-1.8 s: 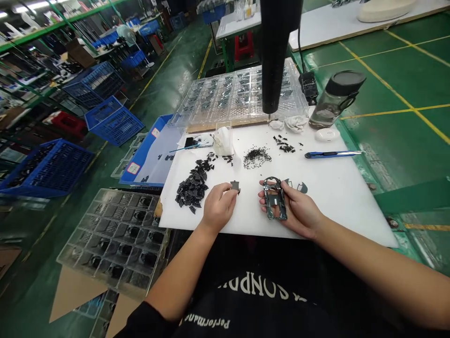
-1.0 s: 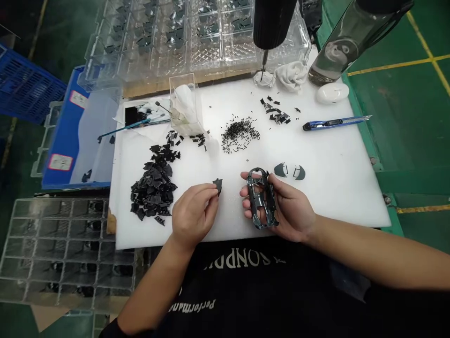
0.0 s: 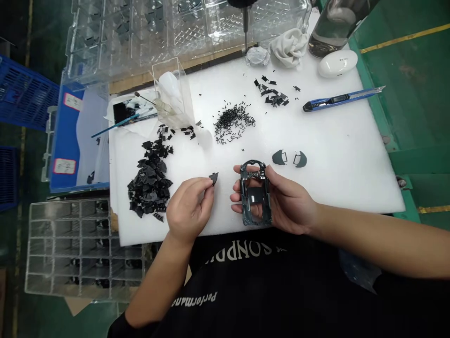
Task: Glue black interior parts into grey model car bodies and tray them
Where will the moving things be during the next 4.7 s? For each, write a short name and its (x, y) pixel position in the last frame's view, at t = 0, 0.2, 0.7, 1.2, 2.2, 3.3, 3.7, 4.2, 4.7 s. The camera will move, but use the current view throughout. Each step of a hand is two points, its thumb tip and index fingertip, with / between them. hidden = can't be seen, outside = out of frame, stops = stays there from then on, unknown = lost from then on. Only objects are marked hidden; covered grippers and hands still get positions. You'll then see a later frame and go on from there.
grey model car body: (255, 193) (254, 194) (259, 196) (262, 197) (256, 195) (250, 188) (251, 188) (251, 203) (247, 201)
flat black interior panel: (214, 177) (213, 177) (211, 176) (211, 175) (212, 174) hidden hidden (250, 203) (248, 202)
left hand: (209, 188)/(214, 182) (208, 187)/(213, 183) (208, 187)/(213, 182) (208, 187)/(214, 180) (208, 187)/(214, 180) (245, 211)/(250, 213) (250, 211)/(257, 204) (273, 236)/(242, 175) (266, 228)/(237, 178)
right hand: (259, 164)/(239, 169) (259, 167)/(241, 170) (260, 165)/(237, 173) (261, 165)/(237, 174) (260, 166)/(239, 172) (257, 168)/(236, 171) (257, 167)/(236, 171) (253, 171)/(230, 181) (241, 204)/(232, 205)

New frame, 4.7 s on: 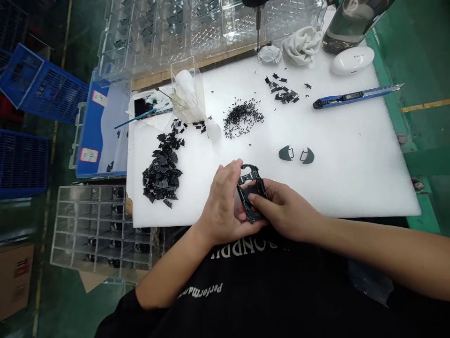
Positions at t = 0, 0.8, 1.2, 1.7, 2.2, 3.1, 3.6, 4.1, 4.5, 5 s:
flat black interior panel: (252, 192) (253, 193) (245, 192) (244, 192) (242, 194) hidden hidden hidden hidden hidden
left hand: (269, 220)/(243, 166) (272, 223)/(244, 166) (268, 217)/(230, 165) (264, 213)/(228, 169) (258, 210)/(225, 170) (265, 218)/(228, 174) (261, 214)/(229, 174) stops
right hand: (246, 195)/(237, 195) (249, 195)/(243, 200) (245, 196)/(238, 200) (244, 195)/(236, 203) (239, 197)/(235, 200) (242, 191)/(241, 202) (238, 192)/(240, 205) (238, 192)/(241, 208) (243, 190)/(242, 206) (241, 190)/(241, 204)

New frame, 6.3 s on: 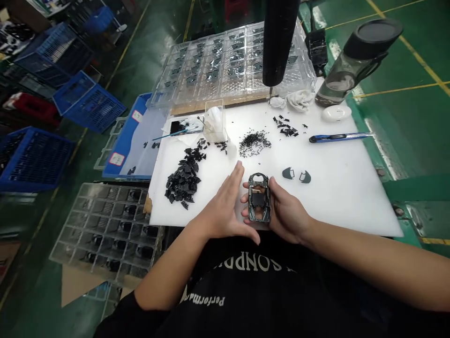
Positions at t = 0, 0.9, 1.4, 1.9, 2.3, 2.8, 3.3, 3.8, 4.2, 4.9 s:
grey model car body: (259, 198) (261, 201) (262, 202) (264, 200) (263, 200) (262, 202) (262, 202) (264, 202) stops
small black interior part: hidden hidden hidden hidden hidden hidden hidden hidden (183, 204) (198, 207)
left hand: (259, 243)/(244, 168) (223, 199)/(231, 198) (228, 200)/(235, 200) (247, 213)/(242, 213) (243, 211)/(242, 211) (237, 205)/(240, 208) (237, 204)/(240, 208) (234, 203)/(233, 206) (178, 205)/(179, 204) (196, 209)/(196, 209)

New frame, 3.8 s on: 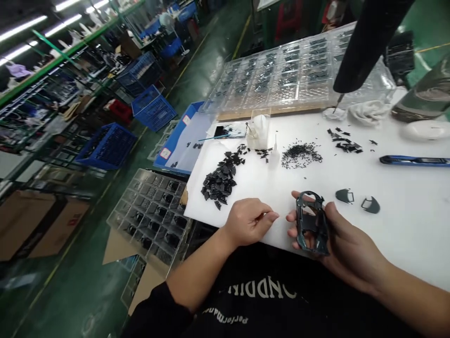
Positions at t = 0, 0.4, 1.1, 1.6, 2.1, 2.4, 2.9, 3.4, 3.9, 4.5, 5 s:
grey model car body: (311, 223) (314, 226) (313, 227) (311, 226) (310, 228) (311, 229) (309, 230) (318, 236) (330, 238) (325, 237) (321, 236)
flat black interior panel: (309, 223) (312, 226) (311, 227) (310, 226) (308, 227) (309, 227) (308, 230) (317, 237) hidden hidden hidden
small black interior part: hidden (218, 204) (233, 210) (249, 214) (307, 205) (309, 204) (302, 205) (310, 210) hidden hidden hidden
white glue bottle: (274, 158) (274, 158) (274, 158) (274, 158) (274, 158) (274, 158) (274, 158) (274, 158) (274, 161) (280, 155) (285, 164)
left hand: (275, 215)/(272, 219) (214, 204)/(214, 202) (231, 211)/(230, 212) (247, 217)/(249, 208) (300, 206)/(305, 201) (307, 204)/(305, 204) (300, 204)/(304, 201) (297, 197)/(303, 196) (276, 169)/(267, 154) (298, 154)/(283, 148) (298, 163)/(287, 162)
right hand: (321, 200)/(295, 196) (319, 200)/(295, 197) (318, 201)/(293, 198) (318, 200)/(292, 199) (316, 203)/(296, 193) (316, 202)/(297, 194) (315, 204)/(294, 199) (314, 204)/(297, 199) (317, 206)/(311, 206) (314, 205)/(309, 206) (310, 206)/(302, 205)

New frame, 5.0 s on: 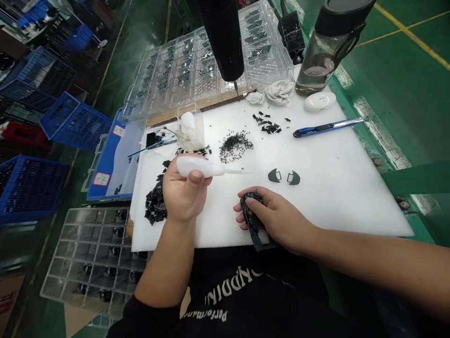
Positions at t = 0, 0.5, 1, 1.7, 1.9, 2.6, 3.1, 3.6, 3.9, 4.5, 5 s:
white glue bottle: (200, 168) (219, 193) (221, 194) (223, 195) (223, 195) (205, 200) (210, 200) (210, 201) (209, 203) (208, 205) (151, 195)
left hand: (198, 169)/(204, 164) (227, 197)/(225, 186) (230, 198)/(229, 186) (234, 202)/(229, 187) (235, 203)/(229, 188) (213, 208)/(211, 192) (223, 207)/(218, 192) (223, 209)/(219, 194) (223, 212)/(218, 194) (222, 217)/(216, 196) (164, 194)/(149, 187)

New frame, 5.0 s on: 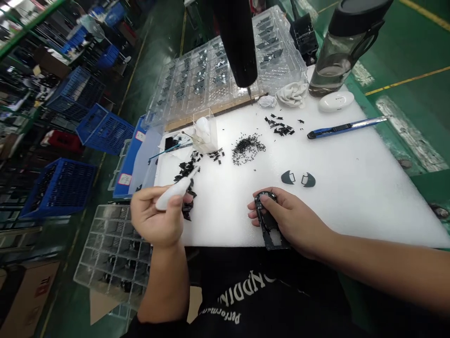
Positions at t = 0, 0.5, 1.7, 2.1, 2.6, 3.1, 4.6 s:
white glue bottle: (173, 193) (175, 134) (230, 170) (227, 169) (215, 170) (222, 171) (219, 166)
thin applicator stick: hidden hidden (260, 182) (259, 182) (247, 186) stops
left hand: (184, 192)/(172, 186) (188, 130)/(186, 134) (252, 163)/(247, 166) (251, 163)/(246, 165) (237, 162)/(234, 164) (245, 166)/(243, 167) (241, 161)/(238, 165)

